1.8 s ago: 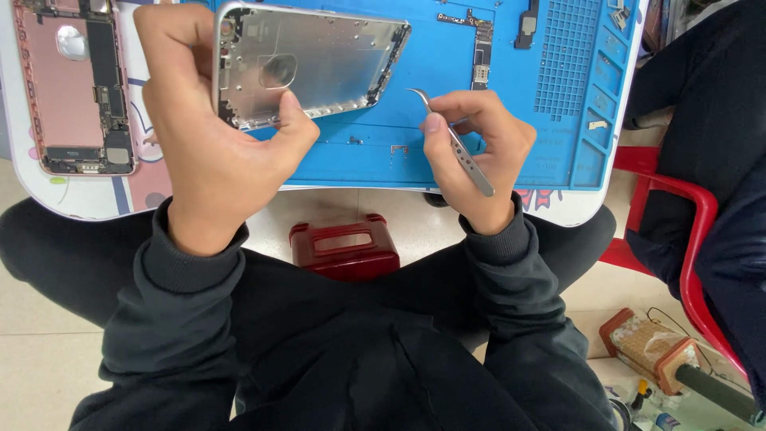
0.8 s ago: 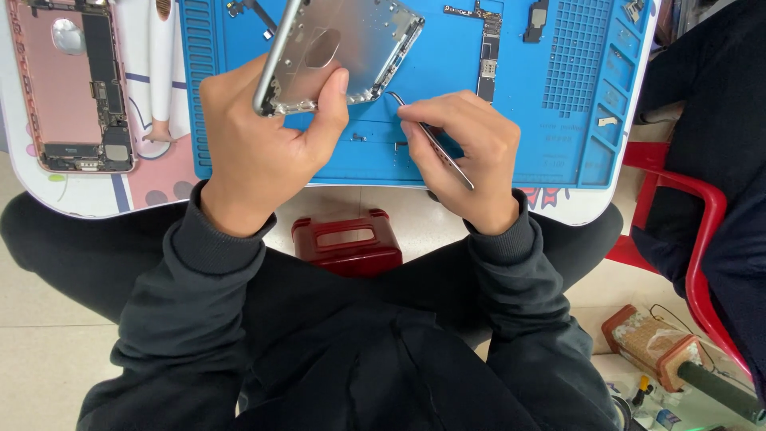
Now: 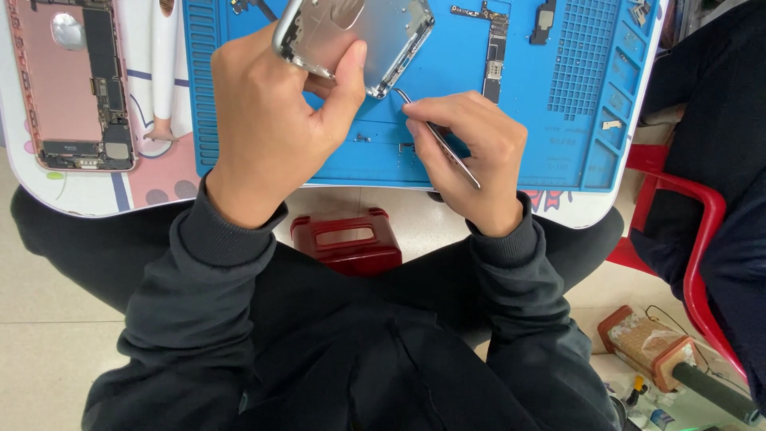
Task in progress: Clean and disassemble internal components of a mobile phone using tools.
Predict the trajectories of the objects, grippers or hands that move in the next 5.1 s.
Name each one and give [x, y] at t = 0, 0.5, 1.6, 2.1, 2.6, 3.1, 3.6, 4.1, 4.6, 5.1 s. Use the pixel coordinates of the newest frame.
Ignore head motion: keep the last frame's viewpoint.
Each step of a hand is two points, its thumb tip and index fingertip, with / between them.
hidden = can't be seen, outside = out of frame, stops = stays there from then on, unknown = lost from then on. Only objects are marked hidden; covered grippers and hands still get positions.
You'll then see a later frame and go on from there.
right hand: [411, 125]/[406, 107] [407, 130]/[401, 111] [409, 125]/[405, 107] [408, 125]/[403, 110] [408, 125]/[403, 110] [407, 116]/[420, 98] [408, 118]/[413, 100] [406, 122]/[413, 111] [402, 115]/[405, 95] [405, 110]/[414, 107]

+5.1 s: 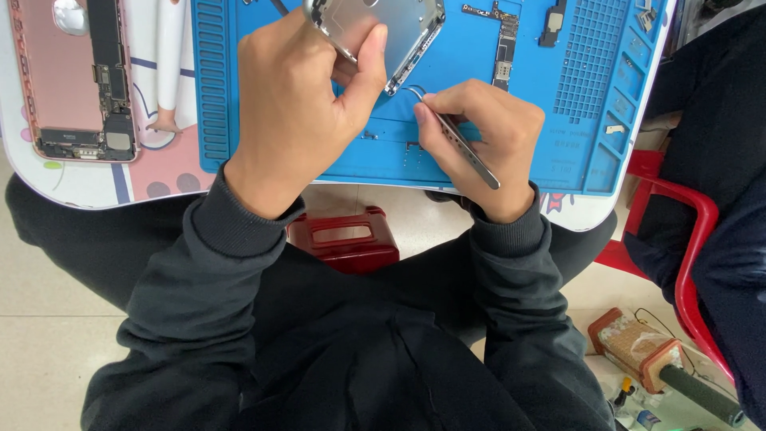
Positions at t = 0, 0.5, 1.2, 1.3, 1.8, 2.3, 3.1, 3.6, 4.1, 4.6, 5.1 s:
silver phone back housing: [378, 22] [378, 24] [395, 31] [398, 30] [391, 30] [392, 32] [391, 32] [396, 32] [393, 31] [388, 27] [384, 27]
curved metal tweezers: [456, 138] [446, 139] [447, 140] [447, 139] [441, 141] [442, 141] [444, 138] [453, 133] [449, 135] [444, 139] [440, 143]
left hand: [379, 33]/[377, 39] [377, 35]/[372, 43] [388, 52]/[387, 34] [390, 52]/[382, 54] [383, 47]/[385, 34] [386, 49]/[387, 29] [385, 51]/[386, 31] [389, 56]/[375, 60] [386, 52]/[386, 33] [382, 39]/[380, 40] [381, 40]/[381, 39]

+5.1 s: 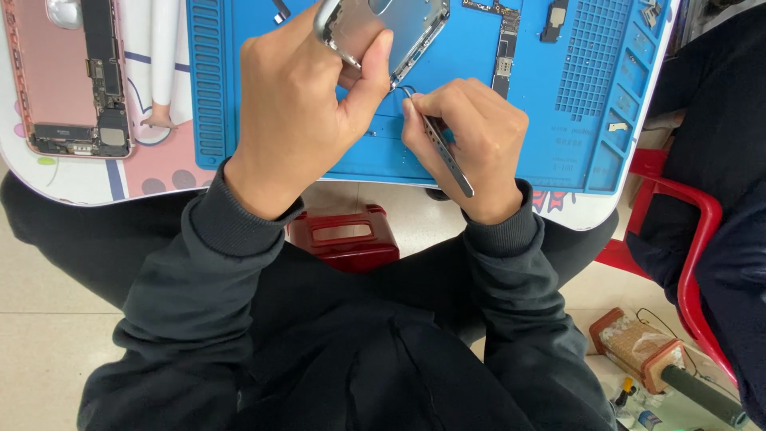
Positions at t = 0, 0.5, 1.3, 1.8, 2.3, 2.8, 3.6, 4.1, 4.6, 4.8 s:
silver phone back housing: [384, 24] [375, 23] [375, 22] [378, 24] [379, 22] [350, 10] [272, 53] [289, 69] [339, 29] [343, 18]
curved metal tweezers: [440, 141] [449, 134] [448, 137] [448, 137] [448, 135] [540, 144] [508, 206] [505, 212] [501, 210] [563, 178]
left hand: [381, 37]/[381, 36] [378, 31]/[371, 32] [378, 31]/[370, 33] [380, 30]/[374, 29] [380, 33]/[378, 33] [343, 15]/outside [319, 103]/[198, 33] [330, 116]/[288, 95] [314, 39]/[322, 61] [310, 27]/outside
right hand: [409, 105]/[418, 113] [416, 96]/[427, 101] [411, 101]/[424, 104] [411, 101]/[424, 106] [412, 101]/[423, 105] [548, 110]/[540, 53] [460, 156]/[462, 178] [456, 170]/[468, 175] [442, 170]/[456, 173] [582, 194]/[582, 116]

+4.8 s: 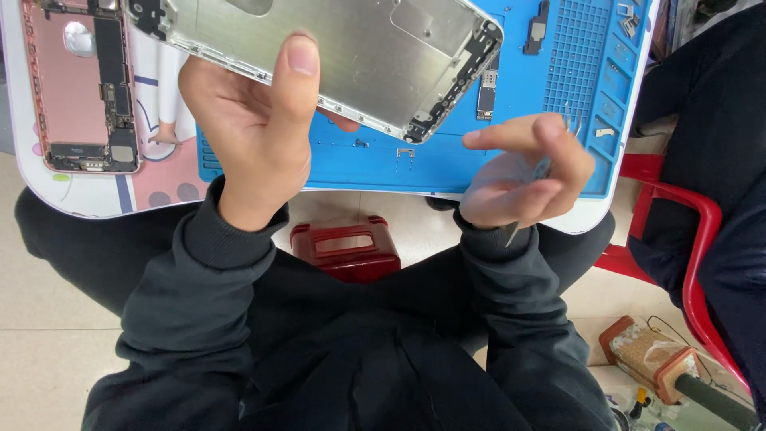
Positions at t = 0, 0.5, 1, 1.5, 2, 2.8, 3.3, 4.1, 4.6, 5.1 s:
silver phone back housing: [329, 46] [321, 43] [365, 67] [343, 75] [342, 79] [352, 101] [353, 100] [350, 100] stops
curved metal tweezers: [536, 180] [526, 152] [483, 120] [451, 149] [446, 152] [439, 155] [430, 155] [433, 154] [440, 146] [436, 148]
left hand: [301, 55]/[293, 27] [316, 53]/[297, 14] [369, 88]/[361, 83] [346, 92]/[338, 89] [354, 95]/[335, 95] [359, 117]/[334, 111] [355, 118]/[329, 110] stops
right hand: [556, 194]/[548, 123] [548, 165]/[533, 58] [438, 104]/[455, 85] [420, 125]/[427, 117] [415, 126]/[417, 113] [409, 132]/[408, 119] [402, 136]/[401, 124] [400, 131]/[400, 121] [408, 121]/[408, 113] [406, 122]/[404, 112]

